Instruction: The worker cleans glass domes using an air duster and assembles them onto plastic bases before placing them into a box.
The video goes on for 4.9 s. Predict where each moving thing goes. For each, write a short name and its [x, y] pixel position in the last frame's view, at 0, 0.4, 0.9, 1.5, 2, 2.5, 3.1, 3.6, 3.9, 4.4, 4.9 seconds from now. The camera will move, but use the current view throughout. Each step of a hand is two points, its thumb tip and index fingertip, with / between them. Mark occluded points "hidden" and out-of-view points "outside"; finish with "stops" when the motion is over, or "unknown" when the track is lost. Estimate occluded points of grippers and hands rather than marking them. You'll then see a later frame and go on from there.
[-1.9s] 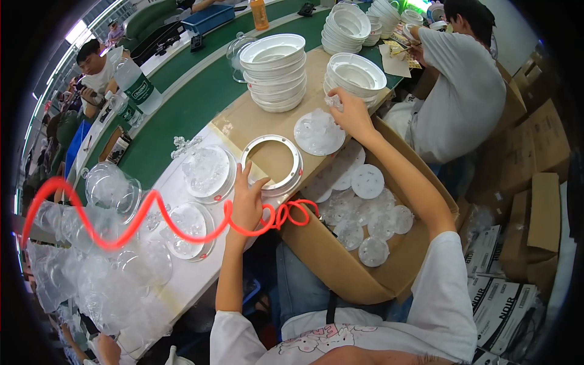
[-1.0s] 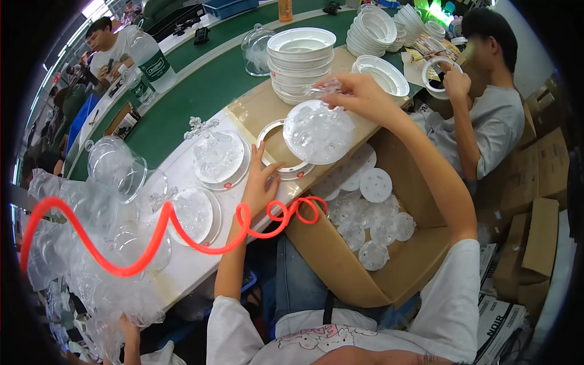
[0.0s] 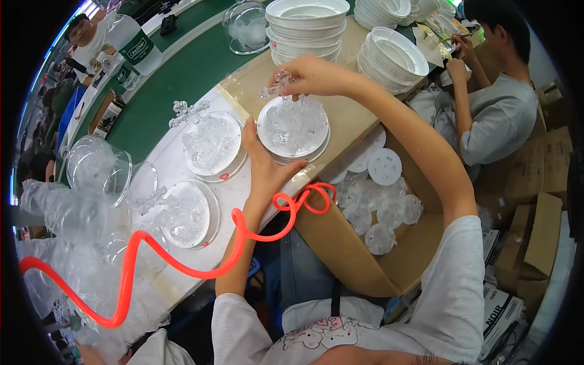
blue air duster gun: hidden hidden hidden hidden [367, 244] [404, 261] [416, 260] [414, 246] [389, 242] [385, 241] [381, 239]
red coiled air hose: [146, 237] [146, 237] [146, 237] [243, 286] [303, 341] [340, 344] [386, 337] [379, 331] [360, 329] stops
clear cross ornament on white disc: [384, 166] [384, 166] [384, 166] [384, 166] [384, 166] [384, 166] [374, 159] [366, 152] [377, 164] [360, 166] [362, 166]
left hand: [304, 162]/[251, 120] [302, 160]/[251, 120] [300, 163]/[253, 123] [325, 238]/[318, 209] [352, 333]/[357, 320] [386, 297]/[387, 281] [372, 184]/[385, 155] [363, 141]/[362, 140] [367, 148]/[373, 152] [344, 148]/[356, 150] [347, 149]/[358, 150]
right hand: [282, 93]/[274, 88] [282, 94]/[275, 87] [309, 106]/[305, 79] [323, 224]/[325, 212] [364, 233]/[355, 239] [390, 280]/[395, 266] [411, 279]/[398, 263] [402, 266]/[401, 247] [378, 259]/[377, 249] stops

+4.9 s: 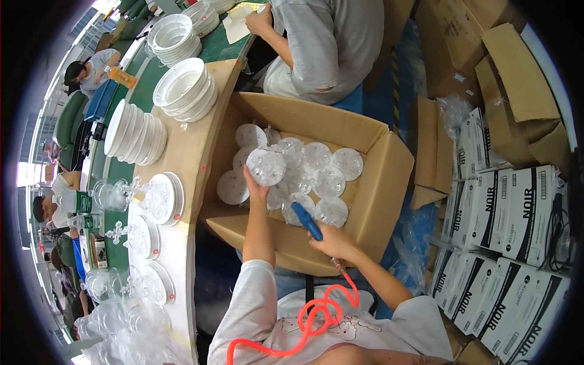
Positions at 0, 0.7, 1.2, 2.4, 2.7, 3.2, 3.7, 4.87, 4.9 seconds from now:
blue air duster gun: [307, 221] [295, 223] [308, 217] [311, 224] [319, 217] [327, 229] [331, 232] [345, 231] [344, 232]
red coiled air hose: [312, 318] [313, 316] [321, 315] [340, 307] [343, 306] [344, 318] [348, 313] [337, 334] [337, 334]
clear cross ornament on white disc: [266, 165] [268, 168] [266, 168] [274, 167] [275, 168] [215, 155] [196, 138] [191, 145] [191, 145]
clear cross ornament on white disc: hidden hidden hidden hidden hidden hidden [285, 218] [294, 208] [292, 208]
left hand: [243, 164]/[257, 155] [242, 169]/[257, 159] [243, 167]/[257, 159] [249, 165]/[264, 157] [251, 166]/[264, 158] [185, 172]/[195, 153] [174, 163]/[177, 164] [289, 197]/[290, 194] [288, 196]/[289, 193]
right hand: [311, 241]/[312, 233] [303, 241]/[303, 232] [316, 235]/[318, 228] [317, 243]/[317, 236] [320, 238]/[321, 231] [325, 253]/[320, 244] [327, 254]/[322, 246] [340, 254]/[339, 245] [341, 254]/[340, 245]

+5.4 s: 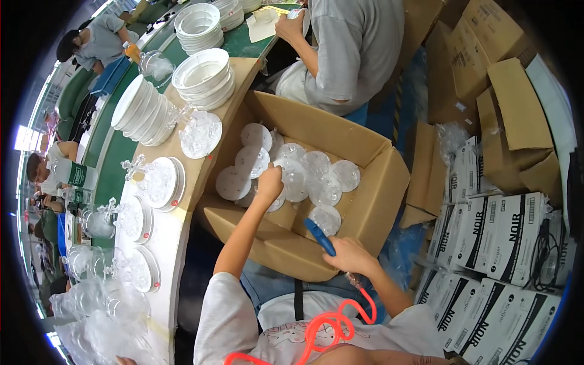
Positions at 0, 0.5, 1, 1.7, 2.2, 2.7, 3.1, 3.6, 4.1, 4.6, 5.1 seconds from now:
blue air duster gun: [320, 237] [321, 226] [318, 220] [319, 220] [319, 227] [318, 234] [306, 232] [311, 226] [328, 225] [328, 217] [332, 215]
red coiled air hose: [324, 332] [320, 323] [317, 319] [317, 320] [320, 322] [323, 328] [315, 329] [318, 324] [322, 331] [325, 326] [328, 324]
clear cross ornament on white disc: [287, 176] [286, 174] [294, 179] [292, 182] [292, 172] [302, 157] [284, 158] [281, 155] [270, 160] [274, 165] [276, 165]
left hand: [275, 180]/[276, 174] [279, 165]/[274, 160] [296, 175]/[289, 163] [290, 185]/[290, 167] [282, 163]/[280, 157] [285, 157]/[292, 154] [257, 153]/[279, 146] [259, 151]/[275, 143] [245, 154]/[266, 147] [252, 155]/[273, 152] [254, 157]/[273, 154]
right hand: [327, 251]/[333, 246] [324, 243]/[330, 239] [319, 238]/[322, 234] [318, 239]/[320, 234] [318, 248]/[318, 241] [318, 256]/[319, 245] [307, 252]/[308, 241] [313, 246]/[315, 237] [326, 246]/[325, 238] [328, 237]/[329, 229] [333, 237]/[333, 230]

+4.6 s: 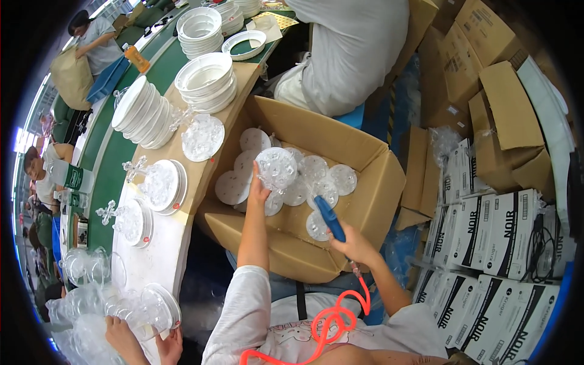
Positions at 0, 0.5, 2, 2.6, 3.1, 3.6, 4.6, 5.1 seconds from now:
blue air duster gun: [329, 219] [334, 218] [331, 224] [323, 226] [321, 229] [339, 230] stops
red coiled air hose: [330, 326] [333, 325] [338, 322] [335, 322] [337, 321] [279, 352] [333, 334] [336, 328]
clear cross ornament on white disc: [276, 169] [277, 169] [271, 170] [269, 171] [276, 167] [221, 215] [162, 242] [162, 242]
left hand: [253, 160]/[273, 157] [254, 161]/[273, 159] [249, 163]/[267, 159] [251, 164]/[266, 159] [257, 159]/[274, 156] [209, 217]/[219, 202] [207, 247]/[201, 244] [220, 196]/[218, 184]
right hand: [330, 238]/[331, 231] [335, 239]/[334, 232] [333, 245]/[333, 236] [325, 248]/[325, 239] [323, 252]/[320, 243] [336, 256]/[331, 244] stops

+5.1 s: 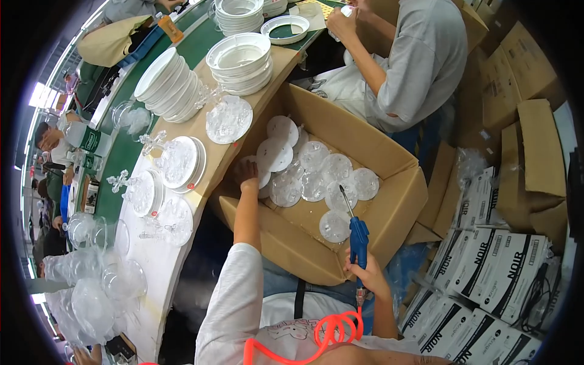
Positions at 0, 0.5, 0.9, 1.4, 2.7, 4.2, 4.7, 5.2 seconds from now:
blue air duster gun: [359, 242] [365, 241] [358, 241] [366, 247] [359, 236] [343, 244] [359, 231] [339, 241]
clear cross ornament on white disc: [253, 172] [270, 173] [270, 173] [309, 167] [317, 161] [319, 164] [314, 166] [312, 166]
left hand: [252, 175]/[252, 163] [277, 182]/[273, 176] [277, 179]/[272, 169] [290, 155]/[301, 153] [291, 154]/[310, 150] [290, 158]/[309, 154] stops
right hand: [348, 265]/[347, 253] [356, 264]/[356, 249] [349, 265]/[349, 251] [353, 273]/[355, 256] [354, 254]/[355, 247] [343, 262]/[345, 252] [354, 251]/[356, 243] [342, 260]/[344, 250]

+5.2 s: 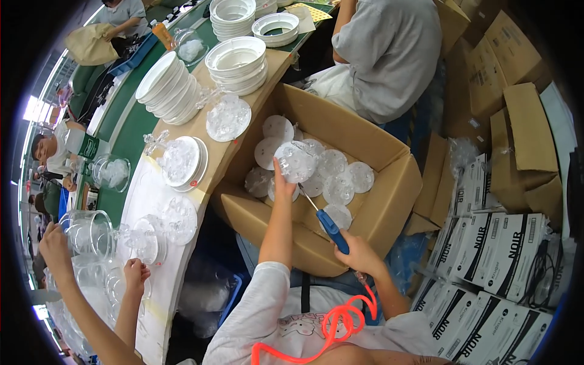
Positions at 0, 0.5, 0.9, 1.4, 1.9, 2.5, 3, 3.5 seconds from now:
blue air duster gun: [332, 231] [336, 225] [338, 221] [353, 228] [323, 229] hidden hidden hidden
red coiled air hose: [339, 324] [339, 322] [341, 320] [277, 341] [191, 269] [162, 315] stops
clear cross ornament on white disc: [296, 162] [293, 160] [293, 159] [279, 155] [237, 169] [195, 163] [204, 170] [252, 177]
white plastic ring base: [156, 78] [156, 78] [156, 78] [156, 78] [156, 78] [157, 75] [148, 56] [270, 132]
left hand: [273, 157]/[288, 153] [271, 157]/[286, 151] [271, 156]/[286, 149] [250, 154]/[270, 143] [204, 174]/[221, 156] [163, 178]/[179, 158] [176, 182]/[188, 163] [232, 194]/[230, 180]
right hand: [337, 250]/[338, 239] [337, 244]/[337, 235] [338, 242]/[338, 233] [343, 243]/[343, 238] [299, 224]/[306, 222] [162, 81]/[158, 76] [171, 54]/[168, 56] [307, 151]/[299, 148]

